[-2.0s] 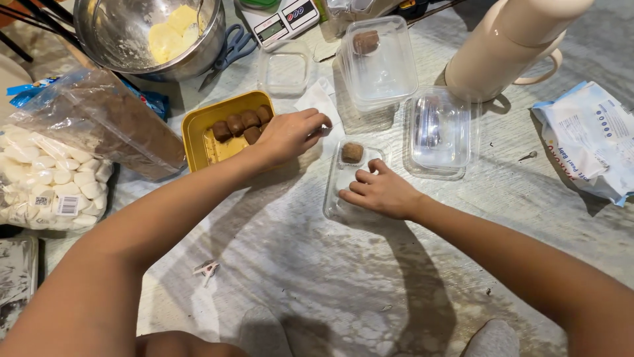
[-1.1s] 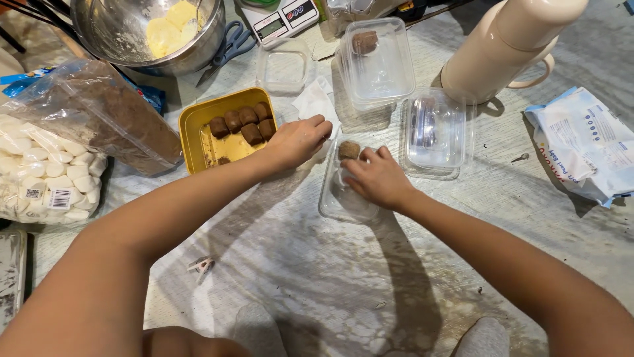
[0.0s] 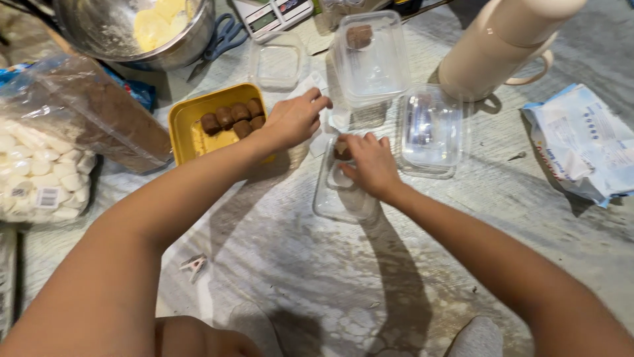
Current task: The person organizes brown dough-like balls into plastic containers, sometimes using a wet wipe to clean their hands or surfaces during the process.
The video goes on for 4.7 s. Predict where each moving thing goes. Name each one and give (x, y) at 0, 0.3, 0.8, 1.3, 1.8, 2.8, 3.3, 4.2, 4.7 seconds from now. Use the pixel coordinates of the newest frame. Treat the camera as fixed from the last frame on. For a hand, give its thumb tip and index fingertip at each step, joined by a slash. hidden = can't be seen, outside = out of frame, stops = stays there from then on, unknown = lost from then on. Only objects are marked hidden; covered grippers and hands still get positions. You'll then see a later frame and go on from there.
yellow plastic tub: (218, 126) (218, 126) (230, 132) (228, 133) (220, 126) stops
brown dough ball: (243, 129) (243, 129) (248, 135) (252, 140) (343, 168) (340, 169) (342, 167) (339, 158) (339, 154)
white paper candy cup: (339, 177) (339, 177) (339, 177) (339, 177) (339, 177) (340, 178) (342, 176) (339, 167) (340, 164)
left hand: (317, 119)/(329, 108) (240, 87)/(247, 81) (201, 123)/(209, 103) (211, 119)/(216, 101) (306, 151)/(305, 143) (329, 179)/(326, 154) (335, 182)/(330, 147) (334, 174)/(324, 119) (333, 173)/(335, 116)
right hand: (341, 166)/(341, 141) (290, 144)/(284, 125) (256, 133)/(252, 127) (259, 140)/(251, 128) (360, 175)/(340, 159) (358, 176)/(366, 161) (358, 168)/(366, 155) (361, 157)/(364, 135) (359, 150)/(362, 127)

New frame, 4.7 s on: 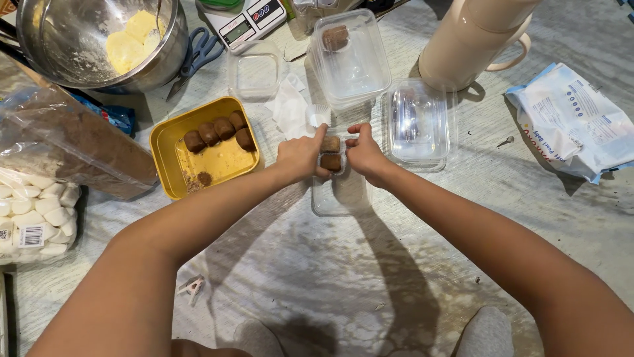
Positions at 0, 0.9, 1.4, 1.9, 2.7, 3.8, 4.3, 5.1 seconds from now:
white paper candy cup: hidden hidden hidden hidden hidden hidden (294, 107) (337, 186)
stack of white paper candy cups: (318, 116) (325, 119) (302, 114) (342, 139) (341, 132) (308, 121) (311, 125) (315, 110)
left hand: (327, 180)/(323, 123) (321, 139)/(325, 117) (302, 121)/(299, 117) (342, 128)/(344, 133) (340, 127)/(343, 131) (299, 104)/(297, 107) (294, 104)/(293, 100) (326, 200)/(324, 191)
right hand: (350, 154)/(351, 131) (350, 139)/(347, 123) (349, 130)/(349, 119) (359, 98)/(337, 107) (359, 94)/(326, 109) (310, 90)/(305, 100) (315, 98)/(321, 88) (360, 161)/(352, 152)

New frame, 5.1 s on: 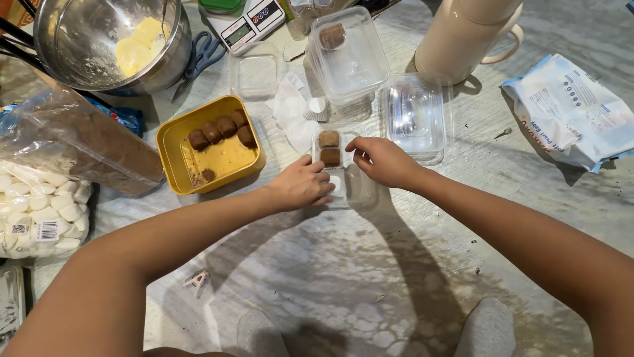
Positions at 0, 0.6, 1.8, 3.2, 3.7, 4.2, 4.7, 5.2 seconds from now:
brown dough ball: (247, 137) (247, 137) (248, 135) (332, 181) (333, 182) (332, 183) (329, 172) (327, 167)
left hand: (324, 198)/(322, 189) (300, 174)/(298, 163) (201, 132)/(205, 116) (300, 175)/(299, 167) (311, 178)/(309, 173) (315, 183)/(308, 160) (328, 194)/(320, 144) (327, 183)/(320, 142)
right hand: (357, 159)/(349, 150) (323, 140)/(317, 131) (263, 146)/(246, 127) (342, 185)/(324, 178) (353, 159)/(349, 148) (341, 192)/(344, 196) (332, 177)/(341, 180) (347, 165)/(347, 161)

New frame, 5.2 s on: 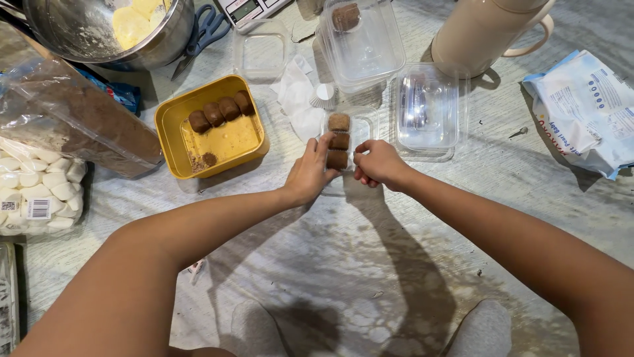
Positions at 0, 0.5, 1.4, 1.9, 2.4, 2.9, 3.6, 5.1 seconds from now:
shallow clear plastic lid: (348, 156) (347, 152) (362, 148) (362, 148) (362, 148) (355, 155) (435, 118) (430, 118)
light brown dough ball: (339, 122) (339, 118) (346, 114) (346, 114) (346, 114) (345, 118) (423, 86) (423, 82)
brown dough ball: (339, 141) (338, 135) (345, 131) (345, 131) (345, 131) (345, 137) (423, 104) (423, 101)
brown dough ball: (337, 159) (336, 151) hidden hidden (343, 150) (345, 155) (421, 124) (421, 121)
clear plastic tub: (431, 107) (431, 107) (437, 108) (442, 113) (356, 138) (356, 146) (436, 109) (432, 111)
left hand: (337, 175)/(330, 133) (337, 166)/(328, 128) (415, 131)/(406, 115) (409, 109)/(410, 112) (340, 130)/(333, 126) (337, 138)/(325, 138) (417, 103)/(401, 110) (364, 80)/(375, 69)
right hand: (357, 158)/(357, 153) (354, 158)/(353, 148) (469, 109)/(489, 99) (410, 161)/(429, 119) (381, 161)/(382, 145) (372, 156)/(376, 139) (469, 95)/(483, 82) (404, 168)/(399, 132)

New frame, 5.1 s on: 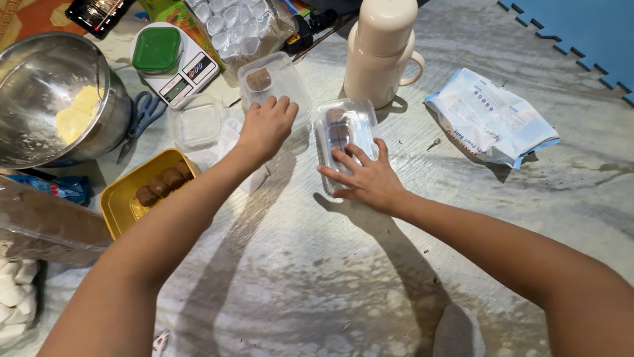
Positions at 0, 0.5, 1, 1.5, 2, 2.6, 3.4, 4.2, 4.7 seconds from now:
shallow clear plastic lid: (347, 147) (345, 142) (353, 129) stops
brown dough ball: (341, 150) (337, 145) (347, 138) stops
clear plastic tub: (347, 140) (345, 135) (355, 123) stops
clear plastic tub: (275, 94) (273, 99) (291, 209) (294, 188) (292, 187) (288, 190) (279, 183) stops
shallow clear plastic lid: (275, 102) (273, 107) (292, 215) (295, 195) (293, 193) (289, 198) (281, 190) stops
brown dough ball: (259, 80) (260, 81) (281, 180) (287, 163) (287, 159) (284, 164) (271, 159) (276, 163) (274, 163)
left hand: (281, 124)/(288, 114) (270, 141)/(278, 132) (287, 251)/(293, 244) (315, 219)/(317, 198) (314, 214)/(312, 188) (283, 212)/(294, 187) (265, 218)/(277, 194) (263, 216)/(284, 200) (252, 199)/(259, 182)
right hand: (334, 195)/(320, 165) (337, 183)/(317, 158) (314, 162)/(315, 144) (313, 193)/(310, 171) (327, 193)/(332, 173) (308, 214)/(308, 203) (310, 201)/(309, 186) (319, 205)/(318, 188) (315, 193)/(319, 180)

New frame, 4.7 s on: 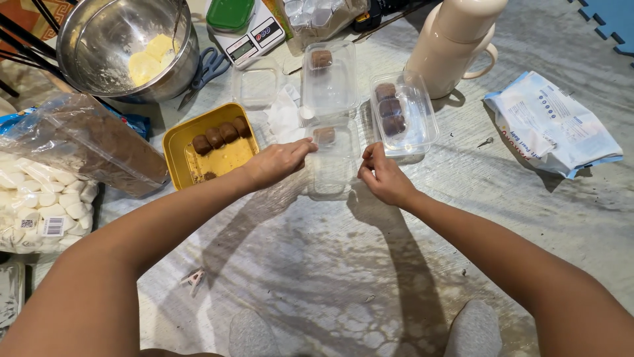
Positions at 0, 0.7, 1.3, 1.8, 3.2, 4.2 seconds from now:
clear plastic tub: (332, 156) (337, 162) (337, 162) (324, 91) (327, 76) (327, 76)
brown dough ball: (324, 135) (322, 144) (322, 147) (322, 152) hidden (325, 151)
left hand: (302, 163)/(312, 147) (313, 175)/(330, 141) (311, 156)/(324, 135) (297, 105)/(301, 107) (236, 103)/(238, 106) (180, 133)/(188, 119)
right hand: (363, 168)/(368, 156) (357, 181)/(366, 161) (362, 181)/(366, 162) (363, 183)/(364, 164) (269, 152)/(266, 142) (235, 122)/(238, 116)

